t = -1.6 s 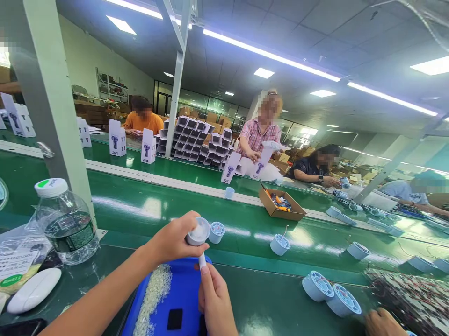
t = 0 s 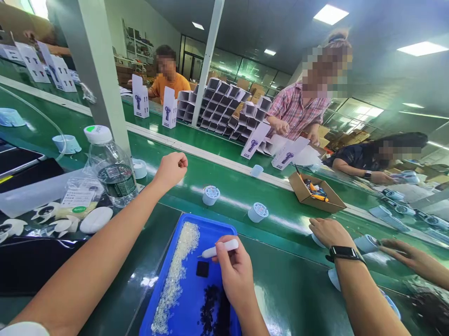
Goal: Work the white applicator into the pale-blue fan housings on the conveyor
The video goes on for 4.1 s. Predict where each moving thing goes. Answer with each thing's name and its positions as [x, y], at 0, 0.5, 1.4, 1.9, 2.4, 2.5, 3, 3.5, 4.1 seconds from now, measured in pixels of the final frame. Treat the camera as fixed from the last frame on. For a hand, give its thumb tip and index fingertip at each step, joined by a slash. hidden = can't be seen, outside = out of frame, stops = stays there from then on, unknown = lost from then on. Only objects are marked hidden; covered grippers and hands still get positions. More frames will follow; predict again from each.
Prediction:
white applicator pen: [220, 248] [217, 245] [218, 252] [215, 252] [222, 266] [222, 266] [229, 262] [226, 257] [231, 246]
pale-blue fan housing: [139, 169] [139, 169] [148, 170] [147, 170] [206, 167] [206, 165] [201, 158] [196, 156] [210, 181]
left hand: [182, 169]/[185, 168] [179, 167]/[184, 167] [171, 181]/[167, 176] [167, 183]/[167, 175] [204, 161]/[207, 156] [203, 154]/[209, 151] [198, 144]/[205, 148] [194, 143]/[199, 146] [210, 169]/[209, 174]
right hand: [219, 243]/[216, 248] [216, 243]/[213, 245] [215, 247]/[216, 257] [211, 248]/[214, 260] [215, 257]/[223, 273] [214, 257]/[221, 273] [223, 251]/[228, 267] [220, 249]/[225, 264] [230, 245]/[229, 244]

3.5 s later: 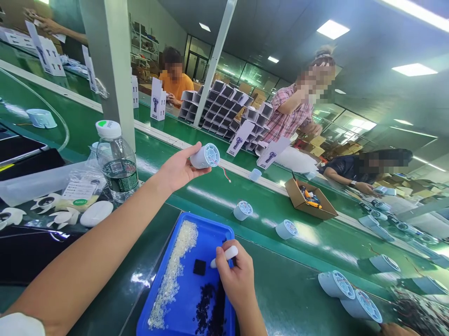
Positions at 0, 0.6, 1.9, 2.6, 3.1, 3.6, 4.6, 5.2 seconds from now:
white applicator pen: [224, 256] [231, 245] [249, 236] [226, 230] [239, 228] [236, 228] [242, 224] [229, 234]
pale-blue fan housing: [206, 157] [218, 181] [257, 200] [288, 207] [311, 202] [307, 201] [258, 190] [220, 191]
left hand: [200, 144]/[204, 147] [213, 170]/[212, 175] [237, 191]/[228, 196] [232, 186]/[222, 199] [252, 204]/[242, 204] [247, 200]/[236, 201] [224, 203]/[224, 189] [204, 197]/[216, 190]
right hand: [219, 248]/[223, 263] [229, 244]/[228, 244] [250, 238]/[246, 228] [227, 237]/[220, 224] [240, 235]/[232, 220] [237, 236]/[229, 222] [243, 231]/[233, 222] [229, 235]/[227, 235]

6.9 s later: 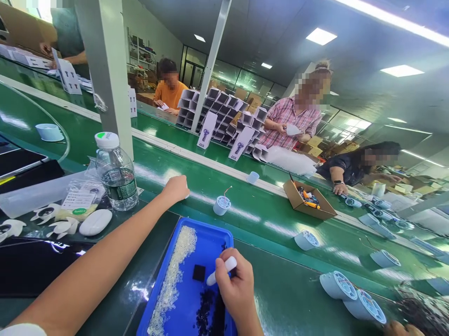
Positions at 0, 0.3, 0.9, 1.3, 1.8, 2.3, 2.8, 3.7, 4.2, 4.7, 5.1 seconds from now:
white applicator pen: [222, 270] [217, 273] [215, 262] [241, 242] [240, 236] [221, 235] [226, 234] [230, 234] [250, 230] [247, 231] [238, 233]
pale-blue fan housing: hidden [186, 200] [193, 185] [233, 198] [272, 205] hidden [298, 204] [264, 161] [267, 193] [252, 186] [216, 193]
left hand: [186, 191]/[186, 188] [190, 194]/[188, 189] [196, 188]/[194, 185] [221, 190]/[217, 195] [233, 201]/[223, 203] [224, 188]/[217, 203] [236, 200]/[230, 203] [222, 184]/[211, 179] [234, 221]/[234, 212] [227, 212]/[222, 204] [207, 209]/[214, 200]
right hand: [218, 258]/[222, 275] [211, 262]/[216, 278] [213, 252]/[216, 266] [243, 246]/[243, 239] [242, 241]/[241, 233] [221, 245]/[212, 232] [228, 243]/[221, 230] [232, 244]/[226, 231] [252, 238]/[240, 228] [249, 238]/[239, 230] [241, 239]/[235, 229]

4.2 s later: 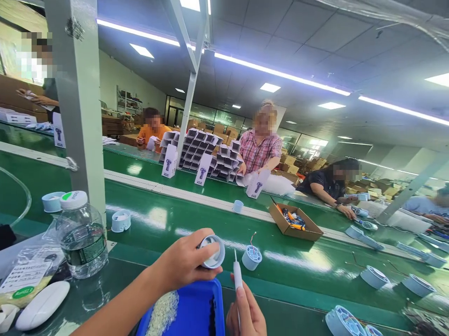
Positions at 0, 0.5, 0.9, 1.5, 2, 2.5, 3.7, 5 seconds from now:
white applicator pen: [238, 276] [234, 277] [225, 282] [217, 297] [209, 307] [208, 305] [214, 301] [208, 299]
pale-blue fan housing: [212, 251] [204, 243] [191, 241] [187, 251] stops
pale-blue fan housing: [121, 220] [121, 220] [121, 220] [121, 220] [121, 220] hidden hidden [161, 248]
left hand: [215, 269]/[215, 258] [208, 259]/[202, 250] [192, 256]/[199, 243] [167, 224]/[176, 223] [166, 228]/[172, 229] [163, 230]/[169, 228] [168, 228]/[171, 227] [182, 234]/[178, 235]
right hand: [239, 287]/[228, 274] [237, 287]/[227, 277] [228, 290]/[224, 276] [216, 297]/[215, 296] [212, 303]/[208, 303] [210, 302]/[207, 301] [211, 299]/[211, 305] [207, 291]/[206, 295]

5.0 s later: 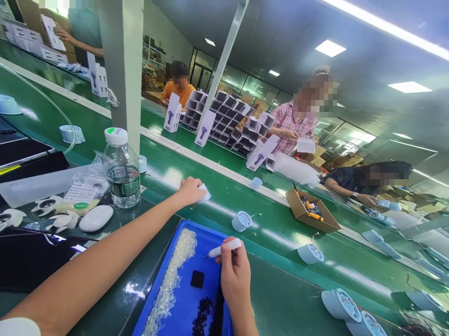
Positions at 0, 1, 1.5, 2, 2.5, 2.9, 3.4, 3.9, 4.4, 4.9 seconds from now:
white applicator pen: [224, 247] [222, 263] [223, 266] [225, 262] [244, 242] [244, 244] [242, 244] [229, 239] [249, 234] [239, 241]
pale-blue fan housing: [203, 193] [209, 192] [211, 195] [218, 198] [244, 207] [243, 207] [256, 208] [308, 219] [308, 209] [234, 202]
left hand: [203, 192]/[199, 192] [220, 180]/[211, 184] [221, 184]/[212, 187] [225, 187]/[215, 189] [237, 199]/[224, 199] [237, 200]/[225, 200] [241, 204]/[230, 206] [238, 199]/[230, 208] [240, 223]/[231, 207] [212, 209]/[220, 201]
right hand: [225, 241]/[222, 244] [213, 250]/[219, 269] [216, 250]/[222, 273] [221, 246]/[223, 263] [249, 245]/[243, 236] [250, 246]/[243, 237] [244, 244]/[237, 236] [228, 249]/[219, 239] [250, 243]/[235, 239] [240, 242]/[240, 246]

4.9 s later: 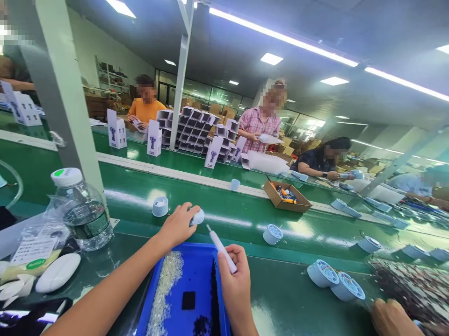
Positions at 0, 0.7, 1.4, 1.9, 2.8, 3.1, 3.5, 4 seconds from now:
white applicator pen: [222, 250] [201, 251] [200, 256] [198, 262] [197, 278] [224, 249] stops
pale-blue fan housing: [160, 206] [168, 205] [171, 209] [174, 203] [183, 213] [193, 217] [198, 218] [198, 220]
left hand: [194, 225]/[200, 215] [167, 219]/[172, 207] [175, 212]/[174, 212] [180, 205]/[175, 205] [198, 203]/[193, 206] [203, 207]/[201, 213] [207, 209]/[200, 215] [209, 211]/[202, 216]
right hand: [222, 251]/[224, 254] [202, 253]/[198, 250] [202, 255]/[200, 252] [195, 261]/[195, 268] [194, 277]/[194, 283] [225, 253]/[225, 245] [226, 251]/[225, 242] [225, 250]/[223, 240]

